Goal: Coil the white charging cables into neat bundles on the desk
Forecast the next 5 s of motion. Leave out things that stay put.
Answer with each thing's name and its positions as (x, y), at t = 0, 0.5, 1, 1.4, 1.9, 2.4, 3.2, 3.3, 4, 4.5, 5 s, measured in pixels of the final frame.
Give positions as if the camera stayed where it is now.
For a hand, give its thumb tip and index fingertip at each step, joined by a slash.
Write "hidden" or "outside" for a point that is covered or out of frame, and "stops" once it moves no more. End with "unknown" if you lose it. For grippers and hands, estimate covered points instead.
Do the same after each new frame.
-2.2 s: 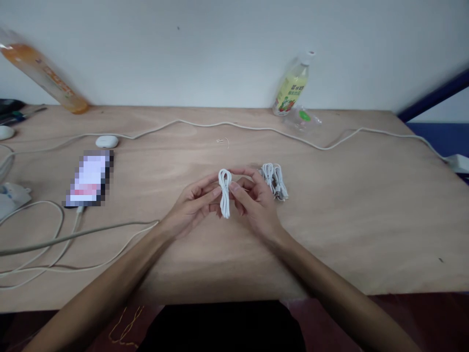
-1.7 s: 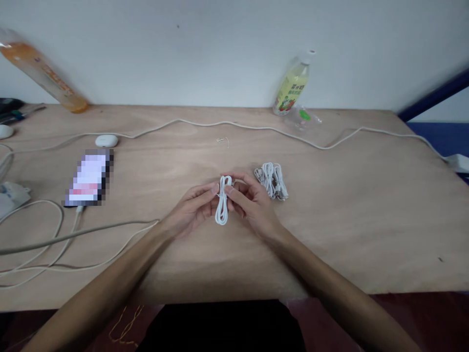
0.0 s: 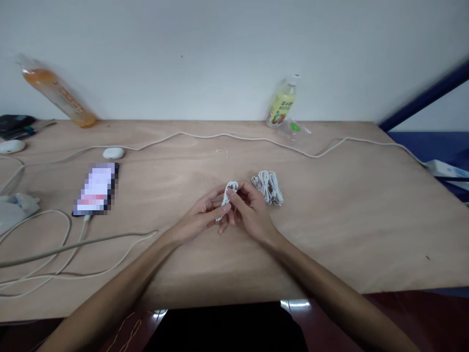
coiled white charging cable: (228, 198) (273, 186) (269, 189) (261, 190) (223, 200) (217, 199) (217, 197) (211, 196) (182, 195) (180, 198) hidden
bunch of coiled white cables: (267, 187) (267, 187) (267, 187) (261, 190) (221, 203) (211, 203) (215, 199) (213, 198) (198, 205) (199, 205) (170, 200)
left hand: (234, 205)/(240, 189) (232, 205)/(236, 189) (229, 201)/(234, 187) (234, 210)/(230, 183) (234, 229)/(229, 175) (230, 222)/(226, 179) (218, 195)/(208, 193) (213, 193)/(205, 194) (186, 191)/(181, 197) (176, 194)/(172, 193) (167, 188)/(168, 195)
right hand: (224, 188)/(227, 197) (266, 170)/(279, 182) (268, 170)/(279, 178) (264, 181)/(267, 183) (224, 194)/(229, 190) (218, 190)/(222, 191) (228, 188)/(225, 189) (226, 189)/(224, 190) (206, 190)/(211, 200) (202, 191)/(211, 201) (174, 187)/(183, 198)

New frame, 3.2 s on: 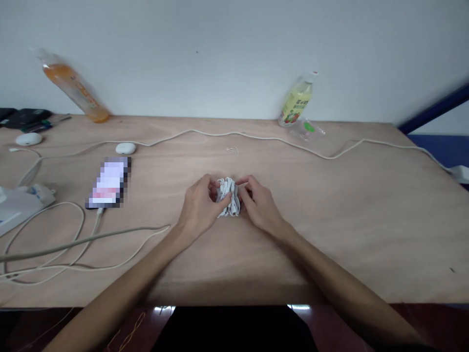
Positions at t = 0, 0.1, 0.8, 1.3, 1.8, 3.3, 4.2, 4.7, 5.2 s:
coiled white charging cable: (226, 196) (221, 194) (192, 192) (189, 195) hidden hidden hidden hidden hidden
bunch of coiled white cables: (228, 197) (226, 196) (214, 201) (213, 201) (184, 195) (178, 196) (195, 194) (188, 190) (193, 188)
coiled white charging cable: hidden hidden hidden hidden hidden (233, 192) (213, 193) (204, 191) (210, 190)
left hand: (228, 193)/(218, 191) (223, 191)/(215, 192) (195, 188)/(191, 194) (186, 191)/(181, 190) (177, 184)/(177, 192) (168, 186)/(161, 194) (192, 189)/(174, 183) (185, 187)/(169, 175) (200, 193)/(186, 172)
right hand: (238, 187)/(234, 188) (236, 188)/(234, 188) (216, 188)/(221, 198) (211, 188)/(220, 199) (184, 184)/(192, 195) (225, 191)/(233, 188) (205, 194)/(212, 185) (205, 189)/(202, 182) (214, 192)/(204, 175)

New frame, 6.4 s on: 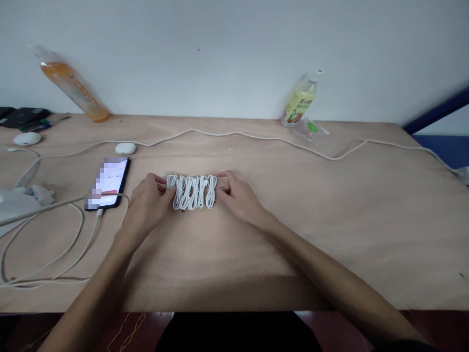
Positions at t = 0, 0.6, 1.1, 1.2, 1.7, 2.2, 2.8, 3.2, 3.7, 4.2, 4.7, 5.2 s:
bunch of coiled white cables: (191, 192) (190, 192) (193, 187) (174, 189) (186, 191) stops
coiled white charging cable: (211, 192) (210, 191) (210, 191) (213, 184) (233, 192) (242, 190) (241, 186) (241, 187) (239, 186) (241, 195) (241, 194) (238, 191)
left hand: (173, 187)/(164, 186) (173, 188)/(167, 189) (199, 179)/(194, 171) (211, 181)/(212, 174) (234, 190)/(233, 175) (236, 196)/(231, 175) (246, 193)/(244, 187) (249, 191)/(246, 193) (244, 188)/(240, 187) (253, 200)/(245, 195) (250, 196)/(244, 198) (245, 189)/(243, 193)
right hand: (219, 191)/(212, 180) (218, 191)/(214, 180) (207, 188)/(214, 185) (207, 190)/(210, 188) (234, 192)/(233, 198) (238, 188)/(242, 194) (242, 183)/(238, 179) (243, 182)/(240, 173) (246, 182)/(249, 184) (240, 184)/(245, 194) (242, 183)/(246, 196) (239, 186)/(243, 198)

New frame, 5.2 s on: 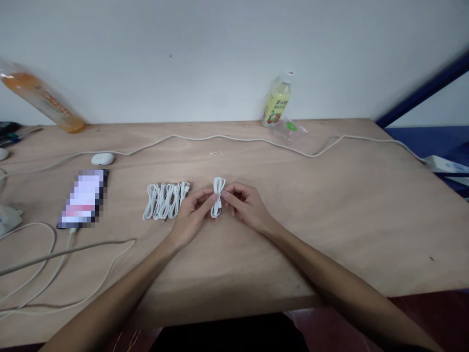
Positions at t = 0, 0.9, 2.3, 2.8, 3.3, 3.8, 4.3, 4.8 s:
right hand: (218, 191)/(224, 203) (224, 197)/(221, 203) stops

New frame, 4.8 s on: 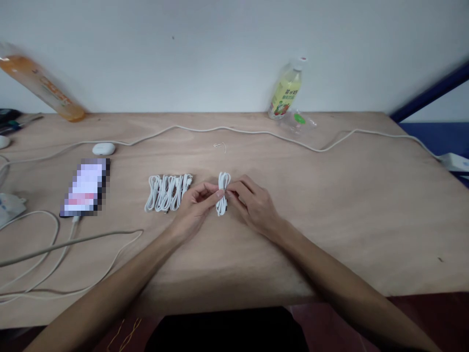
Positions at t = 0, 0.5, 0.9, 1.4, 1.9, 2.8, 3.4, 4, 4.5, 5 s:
thin white twist tie: hidden hidden hidden hidden (225, 190) hidden hidden (227, 200) (228, 195) (232, 190)
left hand: (227, 192)/(221, 195) (227, 191)/(223, 194) (227, 190)/(223, 194) (224, 188)/(221, 191) (227, 188)/(223, 191) (229, 191)/(226, 192) (224, 188)/(225, 186) (229, 191)/(221, 191) (228, 191)/(220, 186) (228, 196)/(217, 188)

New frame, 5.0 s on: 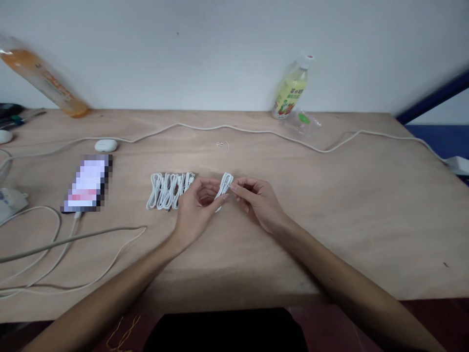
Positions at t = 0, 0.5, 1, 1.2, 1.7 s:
coiled white charging cable: (223, 191) (219, 193) (218, 199) stops
thin white twist tie: (234, 189) (234, 175) (229, 184) (227, 187) (226, 191)
left hand: (230, 195)/(219, 187) (221, 195)/(220, 194) (222, 192)/(222, 186) (224, 189)/(226, 193) (228, 189)/(224, 197)
right hand: (228, 184)/(230, 193) (235, 177)/(239, 184) (231, 183)/(234, 191) (227, 187)/(232, 194) (225, 191)/(227, 195)

